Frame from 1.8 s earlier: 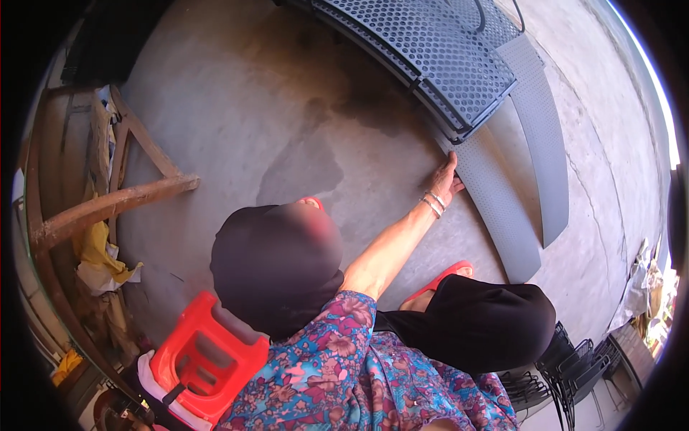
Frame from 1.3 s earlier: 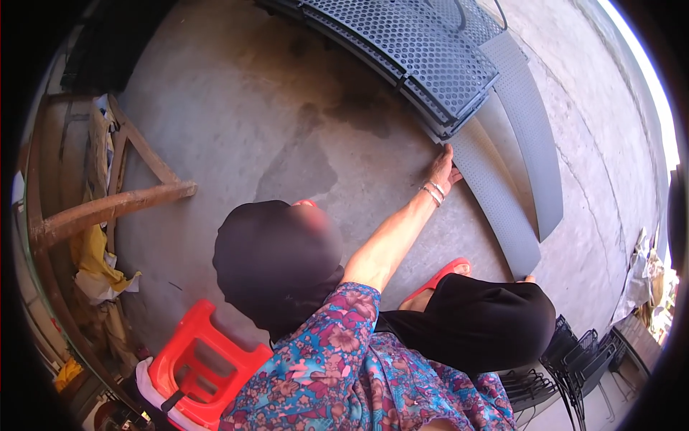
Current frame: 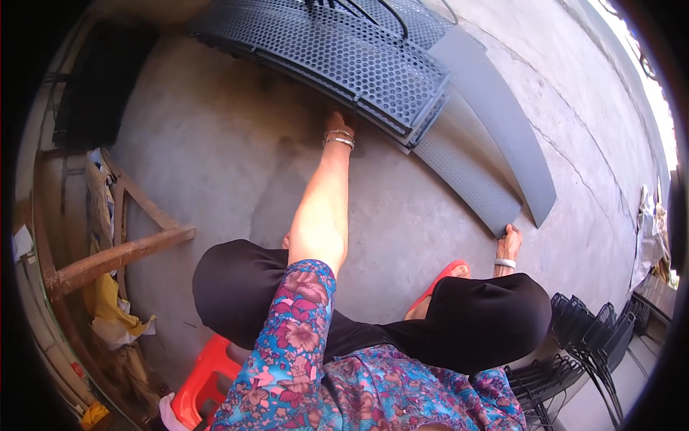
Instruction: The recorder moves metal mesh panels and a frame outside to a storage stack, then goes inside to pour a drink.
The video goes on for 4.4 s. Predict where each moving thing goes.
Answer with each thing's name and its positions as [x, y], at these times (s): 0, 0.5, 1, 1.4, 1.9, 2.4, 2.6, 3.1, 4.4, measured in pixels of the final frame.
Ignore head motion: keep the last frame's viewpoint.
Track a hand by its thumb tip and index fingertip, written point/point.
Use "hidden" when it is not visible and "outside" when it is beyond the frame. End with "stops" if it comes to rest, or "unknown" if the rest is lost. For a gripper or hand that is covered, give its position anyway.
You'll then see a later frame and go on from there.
gray perforated plastic sheet: [431, 151] [434, 151] [440, 147] [443, 150] [442, 153] [440, 155] [446, 151] stops
left hand: [334, 108]/[340, 103] [325, 100]/[331, 101] [349, 103]/[348, 104] [347, 105]/[349, 106] [347, 109]/[346, 109] [338, 110]/[337, 111] [341, 110]/[341, 112] [340, 99]/[339, 103] [341, 100]/[344, 103]
right hand: [510, 225]/[510, 224] [509, 209]/[509, 207] [510, 212]/[510, 207] [512, 208]/[512, 201] [512, 208]/[513, 202] [513, 209]/[513, 203] [518, 202]/[518, 197] [513, 208]/[513, 204] [513, 212]/[512, 210]

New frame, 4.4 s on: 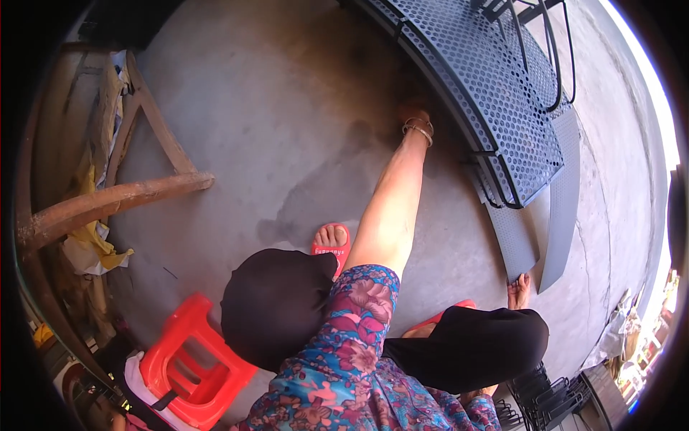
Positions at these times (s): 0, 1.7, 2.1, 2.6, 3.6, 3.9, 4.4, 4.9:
gray perforated plastic sheet: [494, 203] [482, 190] [477, 187] [482, 194] hidden hidden hidden hidden
gray perforated plastic sheet: [565, 194] [565, 194] [565, 194] [565, 194] [565, 194] [565, 194] [540, 186] [553, 205]
left hand: [419, 102]/[419, 106] [395, 72]/[391, 75] [384, 51]/[381, 53] [378, 51]/[379, 54] [358, 52]/[354, 53] [365, 78]/[358, 77] [537, 238]/[517, 229] [558, 188]/[552, 181]
right hand: [524, 273]/[523, 270] [516, 219]/[513, 221] [513, 211]/[508, 211] [514, 210]/[509, 211] [501, 183]/[496, 178] [507, 184]/[496, 183] [539, 291]/[536, 275] [545, 298]/[544, 290]

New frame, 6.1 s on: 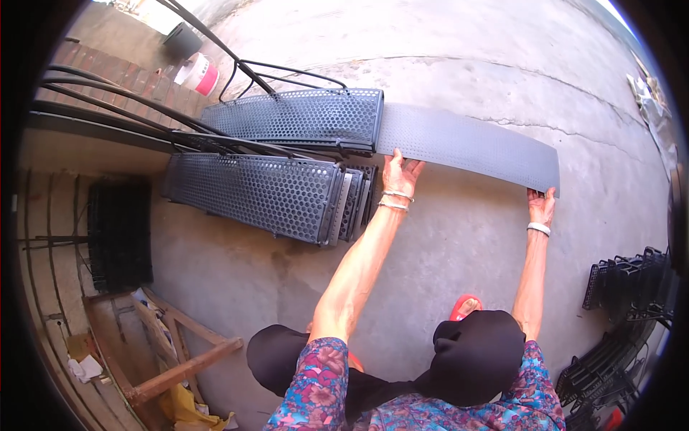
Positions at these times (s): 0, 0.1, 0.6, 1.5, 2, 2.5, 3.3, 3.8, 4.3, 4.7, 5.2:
gray perforated plastic sheet: [465, 143] [458, 141] [418, 136] [410, 135] [399, 136] stops
left hand: [396, 148]/[399, 146] [391, 149]/[395, 147] [389, 150]/[392, 149] [390, 160]/[395, 157] [397, 180]/[406, 180] [412, 192]/[421, 197] [384, 133]/[362, 120] [396, 137]/[368, 122] [387, 142]/[369, 126] [381, 144]/[371, 124] [378, 148]/[370, 126]
right hand: [552, 186]/[544, 180] [547, 181]/[538, 176] [501, 172]/[486, 166] [453, 158]/[439, 155] [420, 152]/[406, 159] [419, 152]/[410, 161] [419, 150]/[408, 148] stops

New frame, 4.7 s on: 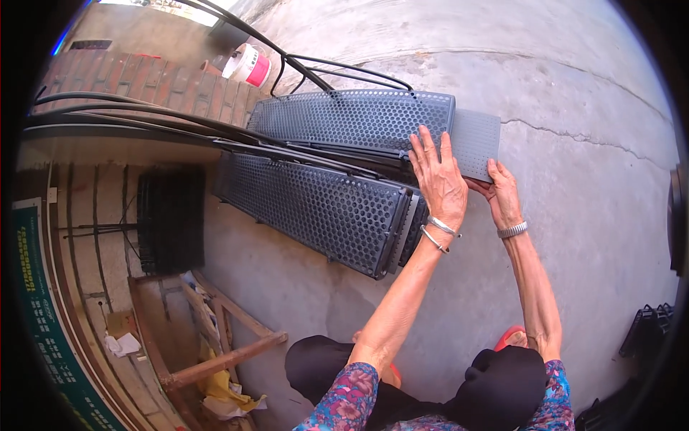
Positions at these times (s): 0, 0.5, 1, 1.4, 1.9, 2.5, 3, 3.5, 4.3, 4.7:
left hand: [453, 160]/[442, 135] [449, 165]/[441, 137] [446, 167]/[441, 137] [442, 164]/[441, 140] [440, 166]/[440, 142] [442, 166]/[441, 141] [441, 165]/[441, 140] [438, 171]/[441, 141] [440, 166]/[441, 141] [439, 164]/[440, 141]
right hand: [492, 159]/[479, 157] [493, 164]/[479, 161] [495, 167]/[483, 165] [490, 168]/[477, 164] [487, 168]/[480, 157] [488, 166]/[478, 159] [490, 164]/[478, 159] [491, 160]/[479, 158] [524, 175]/[513, 174] [490, 164]/[480, 161]

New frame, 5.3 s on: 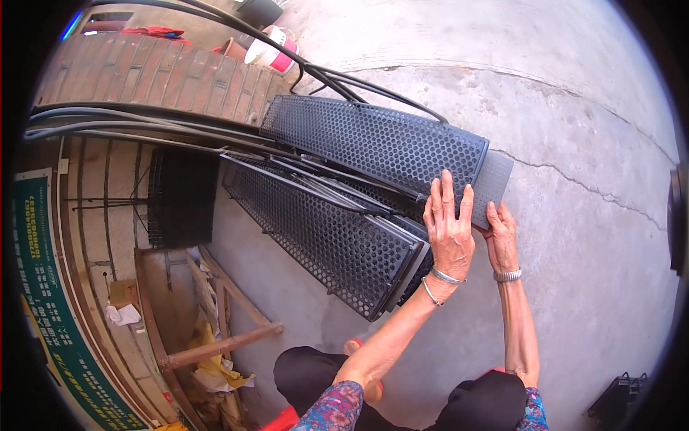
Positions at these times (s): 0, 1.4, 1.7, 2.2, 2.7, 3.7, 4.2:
gray perforated plastic sheet: [493, 185] [490, 185] [490, 181] [482, 194] [482, 194] hidden hidden
left hand: [459, 214]/[465, 185] [467, 206]/[465, 181] [480, 217]/[470, 188] [458, 399]/[465, 389] outside/[361, 422] [247, 421]/[254, 417] outside
right hand: [493, 204]/[484, 196] [489, 193]/[482, 208] [484, 190]/[481, 198] [490, 257]/[485, 265] [405, 408]/[407, 401] outside [235, 279]/[268, 279]

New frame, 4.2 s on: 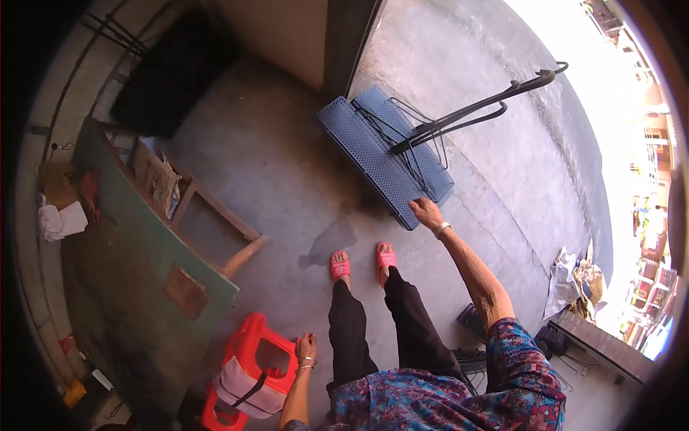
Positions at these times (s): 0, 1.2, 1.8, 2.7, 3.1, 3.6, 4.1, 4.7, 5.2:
black mesh tray with hooked handle: [376, 162] [373, 161] [368, 202] [218, 293] [177, 323] [178, 330] [167, 325] [166, 314] [175, 326]
brown cardboard square: [185, 291] [185, 291] [185, 291] [185, 291] [185, 291] [185, 291] [185, 291] [185, 291] [180, 273]
left hand: [314, 334]/[312, 337] [355, 380]/[359, 380] [314, 379]/[321, 375] [199, 338]/[221, 319] [179, 359]/[190, 350] [180, 370]/[188, 359] [177, 358]/[187, 350] [123, 347]/[122, 349] [123, 344]/[130, 341]
right hand: [410, 202]/[415, 205] [391, 147]/[391, 152] [403, 182]/[407, 191] [171, 335]/[196, 321] [118, 350]/[124, 343] [124, 360]/[130, 346] [123, 359]/[132, 343] [145, 293]/[147, 279] [181, 280]/[189, 270]

